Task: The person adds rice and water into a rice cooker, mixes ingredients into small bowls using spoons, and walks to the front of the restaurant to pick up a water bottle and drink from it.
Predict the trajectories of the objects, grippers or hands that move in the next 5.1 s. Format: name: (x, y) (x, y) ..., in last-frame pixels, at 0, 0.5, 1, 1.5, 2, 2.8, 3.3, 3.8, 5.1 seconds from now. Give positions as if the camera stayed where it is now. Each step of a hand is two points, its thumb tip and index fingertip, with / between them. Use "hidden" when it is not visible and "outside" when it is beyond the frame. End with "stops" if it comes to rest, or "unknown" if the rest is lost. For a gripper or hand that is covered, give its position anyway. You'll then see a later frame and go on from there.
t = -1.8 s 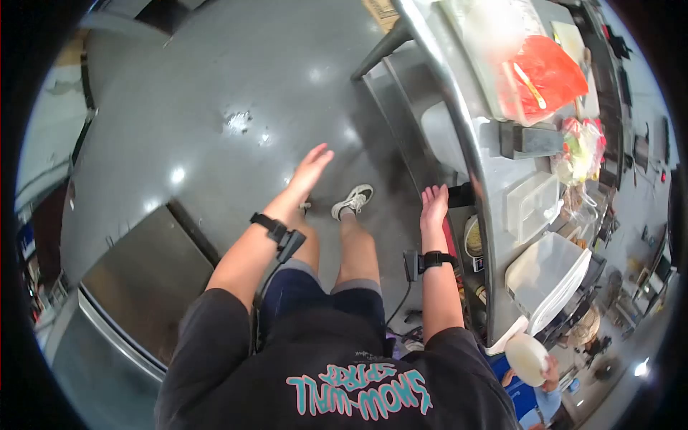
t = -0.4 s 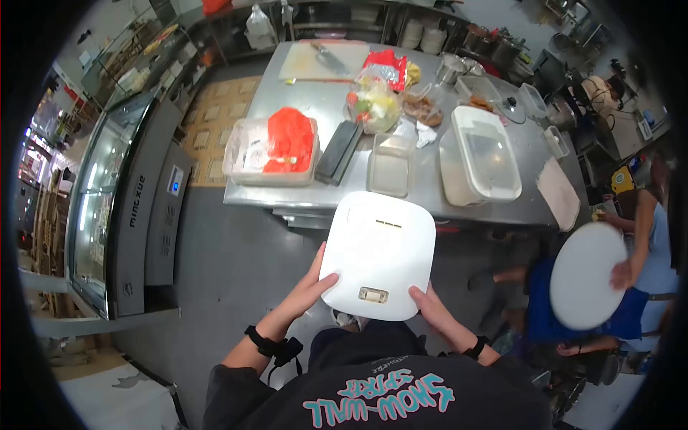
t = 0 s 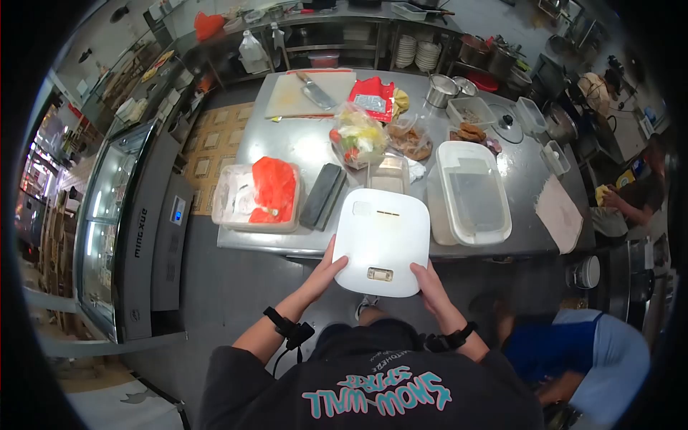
white rice cooker: (381, 242) (379, 188) (381, 186) (386, 166) stops
clear rice bin with white rim and flip lid: (470, 195) (470, 195) (470, 195) (470, 195) (469, 199) (472, 189) (470, 195) (486, 200) (484, 210)
left hand: (346, 258)/(338, 238) (350, 194)/(341, 182) (358, 220)/(382, 193) (367, 113)/(373, 88) (329, 119)/(323, 96) (457, 180)/(446, 146) (469, 152)/(456, 142) (491, 178)/(490, 159) (481, 174)/(468, 163)
right hand: (413, 264)/(413, 251) (409, 194)/(412, 188) unknown

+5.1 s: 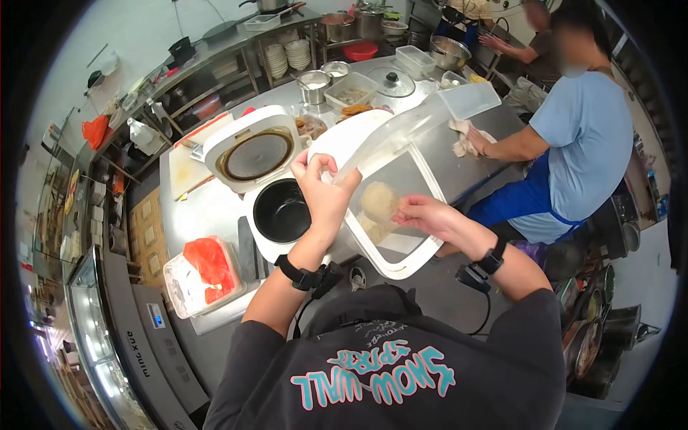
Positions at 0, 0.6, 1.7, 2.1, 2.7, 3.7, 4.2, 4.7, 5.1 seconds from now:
clear rice bin with white rim and flip lid: (385, 193) (297, 241) (202, 278) (212, 258) (221, 238) (208, 273) (207, 287) (204, 251) (227, 226)
clear plastic measuring cup: (380, 202) (350, 210) (295, 175) (228, 262) hidden (268, 201) (270, 181) (328, 175) (362, 166)
left hand: (353, 171)/(332, 170) (235, 240)/(217, 237) (163, 287)/(152, 304) (188, 253)/(167, 264) (200, 243)/(180, 258) (168, 287)/(159, 303) (172, 307)/(158, 322) (212, 245)/(198, 261) (257, 182)/(250, 177)
right hand: (401, 206)/(401, 210) (392, 209)/(392, 216) (309, 182)/(318, 183) (256, 268)/(254, 265) (225, 290)/(224, 288) (286, 201)/(288, 201) (294, 198)/(294, 196) (337, 184)/(336, 189) (372, 176)/(372, 180)

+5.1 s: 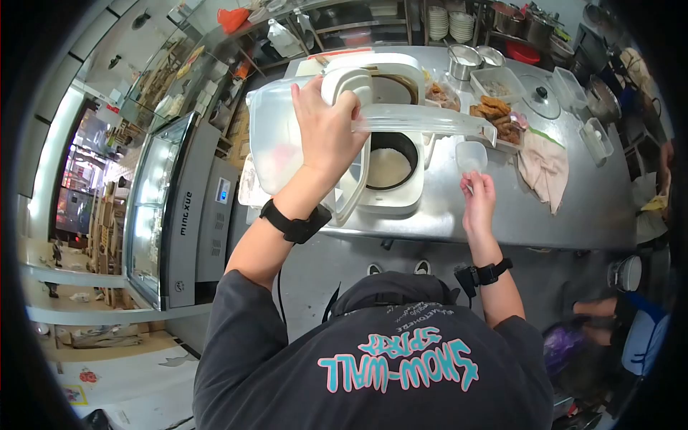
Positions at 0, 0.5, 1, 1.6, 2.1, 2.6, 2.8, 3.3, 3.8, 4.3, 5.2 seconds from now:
clear rice bin with white rim and flip lid: (314, 145) (326, 168) (271, 199) (252, 137) (310, 103) (342, 80) (344, 79) (335, 88) (300, 133) (296, 141) (295, 143)
clear plastic measuring cup: (471, 157) (459, 168) (396, 181) (343, 162) (357, 155) (355, 148) (356, 147) (362, 151) (379, 135) (366, 142) (339, 157)
left hand: (358, 118)/(352, 111) (300, 158)/(280, 159) (251, 186)/(225, 192) (292, 90)/(269, 90) (366, 70)/(362, 59) (409, 66)/(413, 56) (408, 64)/(416, 54) (380, 63)/(377, 50) (331, 86)/(314, 79) (326, 88)/(311, 80) (323, 92)/(305, 87)
right hand: (476, 173)/(474, 177) (473, 181)/(470, 184) (416, 190)/(415, 197) (347, 152)/(350, 160) (365, 144)/(367, 151) (367, 135)/(369, 141) (369, 132)/(371, 139) (374, 139)/(374, 145) (398, 160)/(400, 156) (332, 152)/(331, 151) (365, 132)/(361, 131)

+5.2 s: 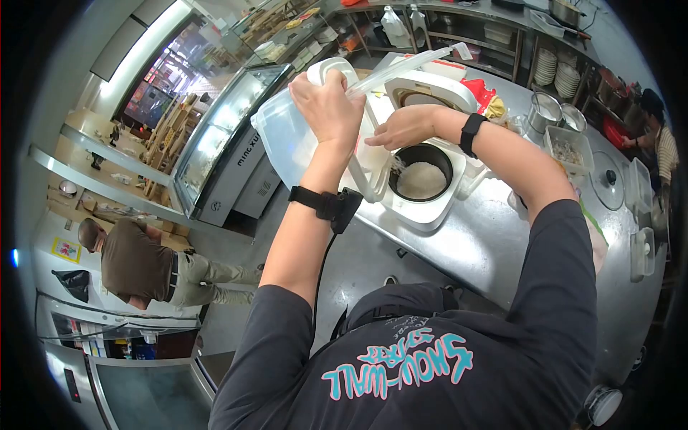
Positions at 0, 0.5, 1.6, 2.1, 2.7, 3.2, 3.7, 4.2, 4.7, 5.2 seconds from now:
clear rice bin with white rim and flip lid: (320, 129) (322, 125) (325, 128) (322, 164) (432, 210) (528, 283) (568, 275) stops
clear plastic measuring cup: (372, 154) (368, 156) (385, 146) (443, 147) (440, 260) (569, 302) (569, 302) (569, 302) (569, 302) hidden
left hand: (359, 95)/(342, 87) (360, 92)/(345, 85) (356, 93)/(337, 88) (265, 151)/(260, 155) (380, 172)/(378, 149) (543, 242)/(546, 228) (553, 247)/(556, 226) (485, 226)/(489, 217) (470, 307)/(469, 298) (336, 351)/(336, 345)
right hand: (397, 140)/(396, 138) (379, 146)/(379, 147) (411, 142)/(410, 140) (447, 157)/(444, 160) (443, 284)/(449, 288) (520, 360)/(512, 347) (561, 335)/(556, 325) (567, 402)/(562, 395) (611, 383)/(610, 378) (511, 413)/(523, 405)

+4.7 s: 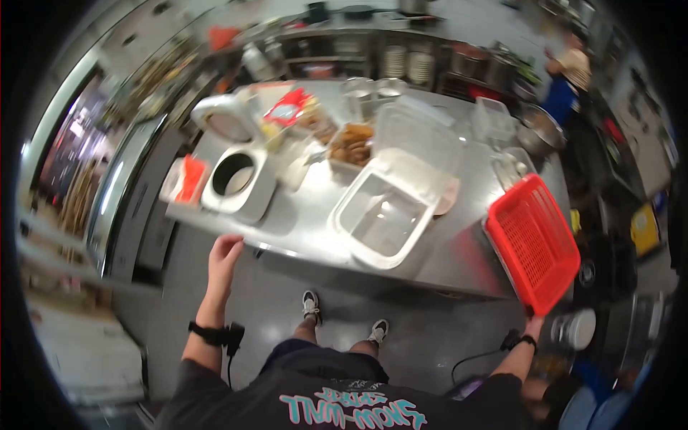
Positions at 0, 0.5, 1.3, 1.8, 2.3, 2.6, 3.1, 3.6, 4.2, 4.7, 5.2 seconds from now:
red plastic basket with metal tray: (532, 243) (378, 399) (202, 308) (204, 274) (233, 266) (250, 253) (220, 234) hidden hidden hidden hidden
plastic tub with white powder and red bag: (185, 180) (185, 180) (185, 180) (185, 180) (185, 180) (185, 180) (185, 180) (185, 179) (164, 178) (188, 155) (182, 148)
translucent tub lid with blue label: hidden hidden hidden hidden hidden hidden hidden hidden (184, 171) (181, 104) (179, 101)
left hand: (240, 245)/(240, 239) (189, 323)/(190, 319) (143, 332)/(145, 331) (134, 304)/(136, 304) (138, 279)/(139, 279) (148, 271)/(148, 271) (130, 253)/(131, 253) (161, 187)/(166, 188) (185, 160)/(186, 163) (173, 105)/(177, 103) (173, 104)/(175, 100)
right hand: (543, 303)/(540, 299) (424, 372)/(435, 361) (272, 351)/(280, 344) (237, 328)/(246, 324) (242, 301)/(249, 302) (246, 267)/(251, 266) (216, 261)/(219, 260) (174, 193)/(180, 196) (151, 194)/(155, 194) (178, 167)/(180, 170) (181, 145)/(189, 144)

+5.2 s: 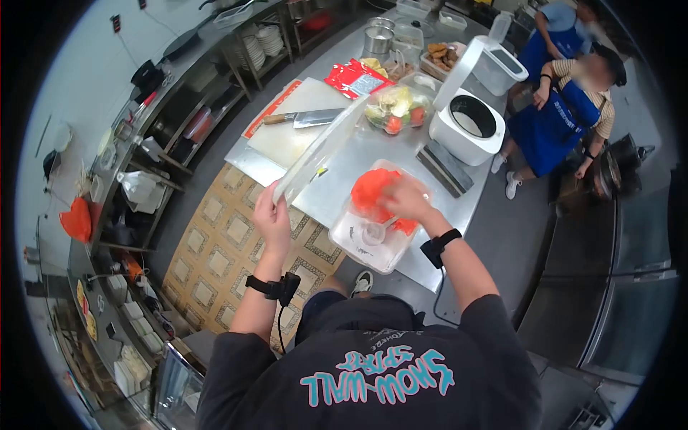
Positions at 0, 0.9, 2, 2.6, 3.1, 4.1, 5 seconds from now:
plastic tub with white powder and red bag: (381, 215) (383, 217) (383, 215) (382, 212) (382, 214) (289, 204) (179, 100)
translucent tub lid with blue label: (320, 150) (385, 214) (385, 213) (383, 211) (383, 212) (296, 202) (180, 99)
left hand: (282, 194)/(280, 182) (363, 214)/(358, 191) (359, 214)/(350, 193) (372, 230)/(358, 190) (372, 225)/(357, 187) (273, 202)/(269, 200) (169, 112)/(173, 115)
right hand: (384, 209)/(383, 195) (406, 232)/(424, 225) (402, 233)/(419, 221) (423, 170)/(428, 182) (431, 171)/(432, 176) (314, 223)/(322, 236) (185, 92)/(192, 92)

